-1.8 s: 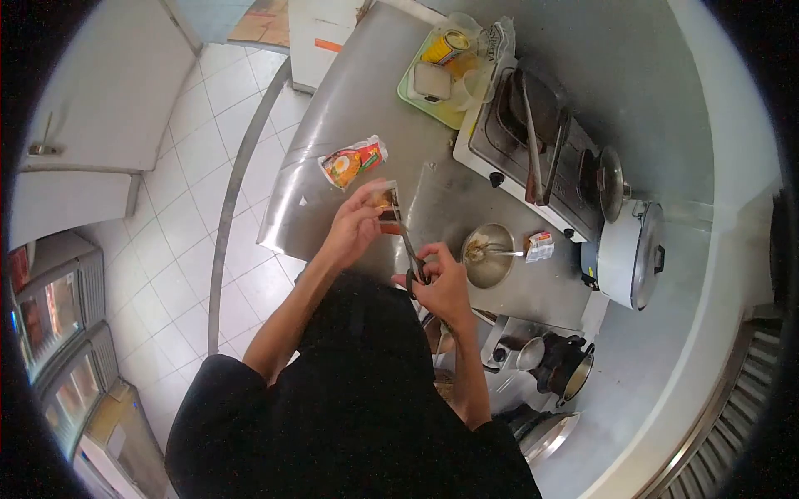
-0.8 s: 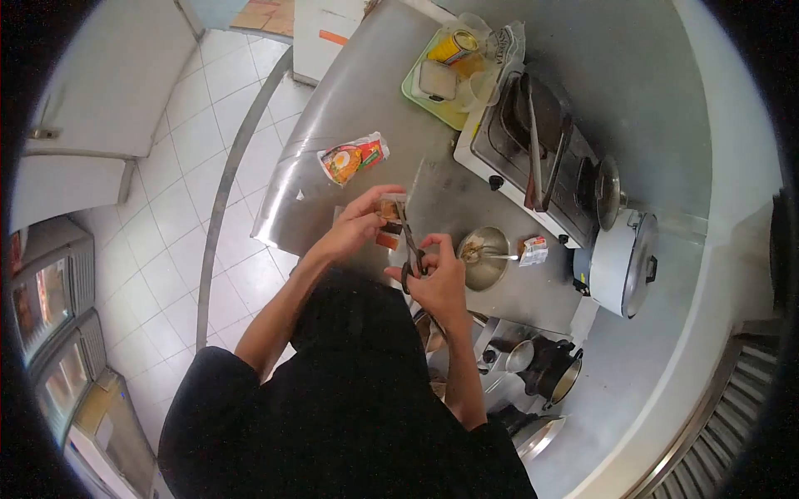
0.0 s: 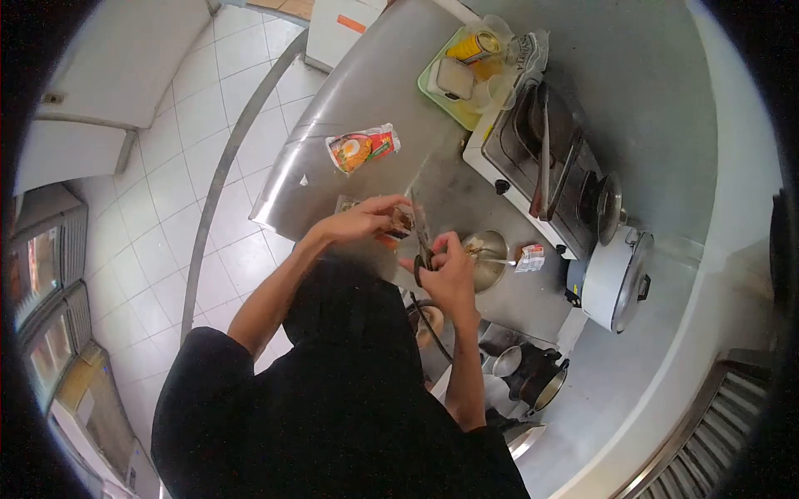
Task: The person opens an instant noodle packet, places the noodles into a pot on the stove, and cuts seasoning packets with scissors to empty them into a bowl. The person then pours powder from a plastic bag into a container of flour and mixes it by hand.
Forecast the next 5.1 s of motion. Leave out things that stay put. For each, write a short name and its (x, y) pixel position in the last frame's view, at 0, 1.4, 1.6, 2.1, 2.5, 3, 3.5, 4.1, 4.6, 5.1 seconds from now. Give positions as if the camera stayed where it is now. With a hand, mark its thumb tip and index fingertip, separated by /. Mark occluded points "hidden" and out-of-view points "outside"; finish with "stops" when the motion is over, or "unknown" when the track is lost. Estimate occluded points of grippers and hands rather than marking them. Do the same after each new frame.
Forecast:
sauce and oil sachet: (399, 223) (490, 259) (479, 259) (489, 255) (483, 259) (486, 259) (508, 256) (459, 202) hidden hidden
orange-printed noodle wrapper: (362, 147) (362, 147) (362, 147) (362, 147) (362, 147) (362, 147) (362, 147) (370, 142) (368, 137) (374, 134)
left hand: (392, 224)/(417, 205) (493, 263)/(496, 259) (478, 254)/(476, 249) (501, 265)/(497, 260) (485, 258)/(476, 257) (495, 269)/(488, 265) (474, 244)/(465, 237) (362, 156)/(358, 127) (348, 151)/(358, 122) (361, 139)/(376, 113)
right hand: (404, 260)/(438, 245) (486, 260)/(478, 256) (479, 262)/(471, 259) (482, 253)/(475, 252) (483, 257)/(477, 253) (483, 251)/(483, 252) (503, 260)/(499, 257) (466, 210)/(464, 207) (404, 150)/(402, 142) (403, 198)/(407, 184)

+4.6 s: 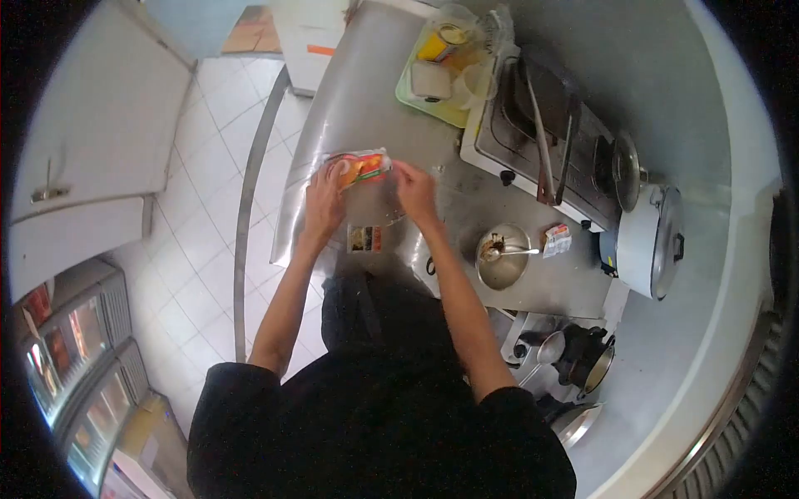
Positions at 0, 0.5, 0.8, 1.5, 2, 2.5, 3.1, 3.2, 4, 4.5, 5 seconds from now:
sauce and oil sachet: (365, 238) (365, 238) (365, 238) (365, 238) (363, 239) (370, 229) (387, 250) (397, 244) (417, 256) (407, 265) (387, 260)
thin plastic sachet strip: (395, 221) (398, 221) (399, 222) (390, 177) hidden hidden hidden hidden hidden hidden hidden
left hand: (342, 187)/(342, 158) (351, 173)/(357, 144) (341, 170)/(350, 142) (340, 171)/(348, 144) (341, 220)/(340, 199) (368, 222)/(365, 218) (387, 230)/(386, 231) (390, 231)/(389, 233) (420, 240)/(418, 241) (424, 248)/(424, 258) (390, 243)/(399, 242)
right hand: (394, 174)/(391, 165) (409, 218)/(409, 203) (416, 216)/(418, 205) (402, 177)/(403, 176) (376, 226)/(381, 214) (380, 235)/(383, 221) (399, 235)/(401, 234) (404, 232)/(407, 231) (439, 248)/(438, 243) (438, 272)/(435, 269) (442, 277)/(450, 267)

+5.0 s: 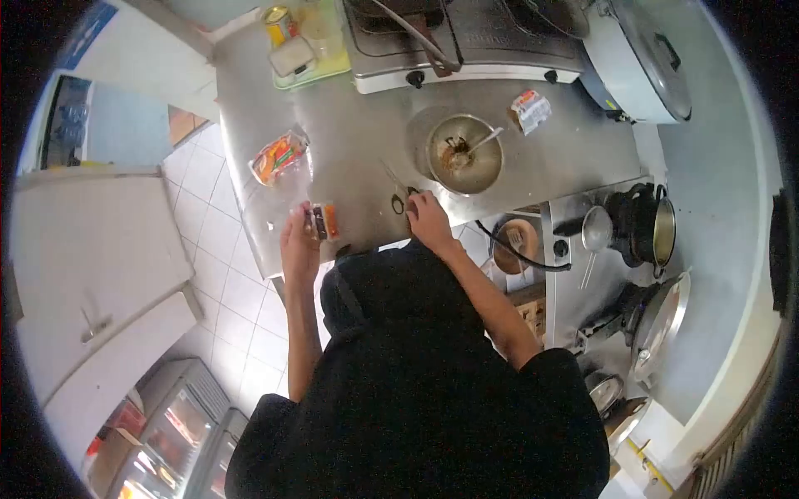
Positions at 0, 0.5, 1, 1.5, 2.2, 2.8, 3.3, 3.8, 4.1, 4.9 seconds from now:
black-handled scissors: (402, 193) (398, 200) (367, 234) (356, 247) (357, 242) (345, 233) (344, 225) (362, 212) (397, 188) (408, 170)
sauce and oil sachet: (321, 222) (339, 235) (303, 220) (298, 222) (309, 227) (304, 231) (303, 229) (310, 227) (321, 211) (462, 158)
left hand: (296, 207)/(310, 200) (329, 230)/(333, 218) (304, 217)/(296, 197) (300, 219)/(293, 194) (312, 233)/(311, 195) (311, 233)/(318, 195) (311, 229)/(323, 195) (312, 222)/(328, 191) (319, 213)/(333, 184) (451, 148)/(445, 144)
right hand: (409, 209)/(412, 195) (398, 204)/(402, 194) (365, 267)/(363, 222) (361, 275)/(356, 228) (363, 270)/(363, 221) (350, 259)/(353, 214) (351, 251)/(354, 212) (368, 233)/(375, 203) (400, 199)/(407, 186) (457, 165)/(450, 165)

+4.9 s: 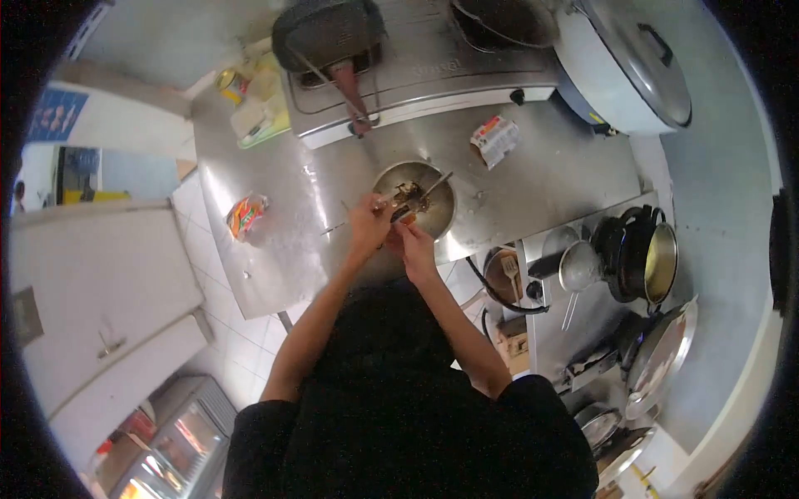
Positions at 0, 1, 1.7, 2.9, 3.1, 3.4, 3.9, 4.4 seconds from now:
sauce and oil sachet: (399, 212) (414, 208) (406, 212) (412, 209) (425, 209) (371, 204) hidden hidden
left hand: (389, 202)/(385, 197) (410, 217)/(411, 210) (400, 218)/(397, 220) (325, 217)/(325, 213) (246, 230)/(242, 223) (229, 238)/(212, 225) (252, 224)/(234, 206) (244, 231)/(225, 218)
right hand: (399, 218)/(393, 218) (408, 207)/(399, 210) (399, 213)/(388, 213) (418, 213)/(421, 211) (427, 216)/(430, 215) (371, 213)/(376, 207) (250, 206)/(246, 203) (318, 238)/(316, 224)

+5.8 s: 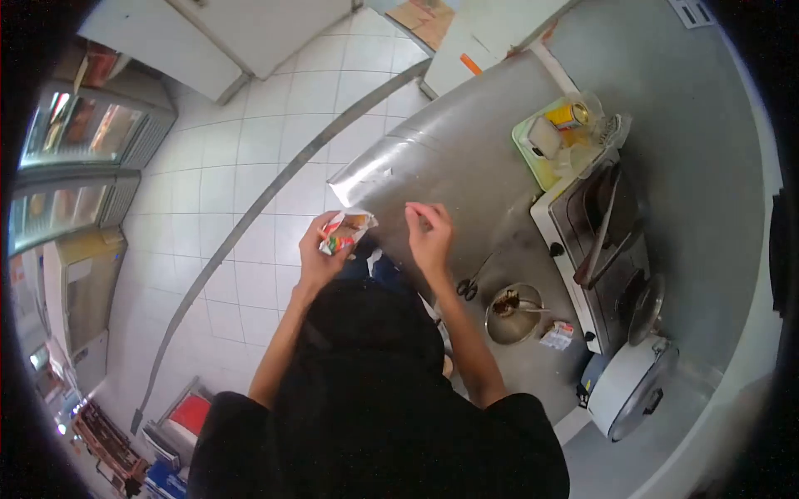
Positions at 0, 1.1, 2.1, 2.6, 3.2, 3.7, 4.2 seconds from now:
orange-printed noodle wrapper: (345, 231) (327, 180) (272, 183) (339, 156) (284, 51) outside outside
white and red noodle wrapper: (557, 334) (557, 334) (561, 337) (488, 236) (283, 18) outside outside
small white wrapper scrap: (408, 206) (362, 187) hidden hidden hidden hidden hidden
left hand: (347, 241)/(335, 211) (316, 183)/(318, 155) (293, 191)/(285, 167) (333, 153)/(339, 129) (275, 42)/(278, 13) outside outside
right hand: (407, 209)/(409, 200) (349, 173)/(354, 169) (562, 343)/(558, 345) (480, 249)/(494, 246) (256, 27)/(290, 12) outside outside

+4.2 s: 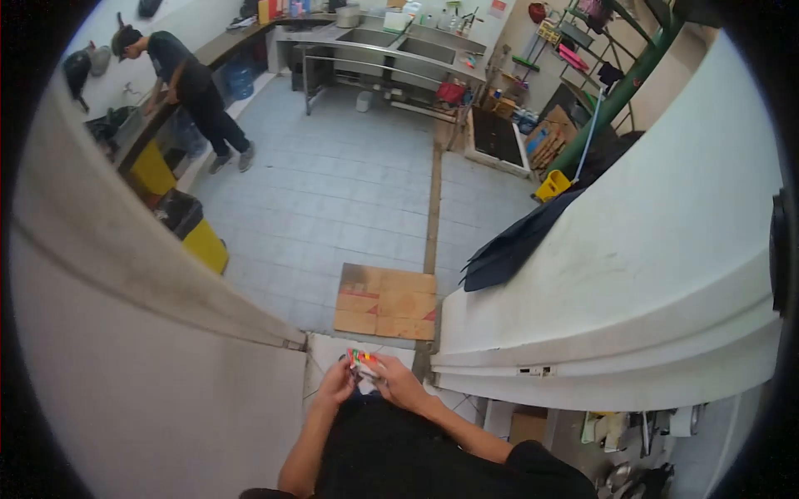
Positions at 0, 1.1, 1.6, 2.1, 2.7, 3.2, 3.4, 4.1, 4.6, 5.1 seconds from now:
orange-printed noodle wrapper: (362, 372) (298, 230) (173, 229) (172, 224) hidden hidden hidden hidden hidden hidden
white and red noodle wrapper: (365, 361) (277, 164) (150, 187) hidden hidden hidden hidden hidden hidden hidden
left hand: (350, 353)/(359, 352) (280, 208)/(274, 205) (177, 222)/(161, 219) (275, 189)/(275, 190) (296, 217)/(291, 223) (354, 232)/(347, 227) (417, 251)/(414, 246) (477, 392)/(477, 388) (497, 451)/(495, 444) outside
right hand: (378, 378)/(367, 356) (289, 202)/(289, 199) (369, 214)/(375, 217) (335, 212)/(339, 216) (370, 306)/(370, 309) (363, 339)/(360, 342) (340, 356)/(338, 358) (373, 408)/(370, 405) outside outside

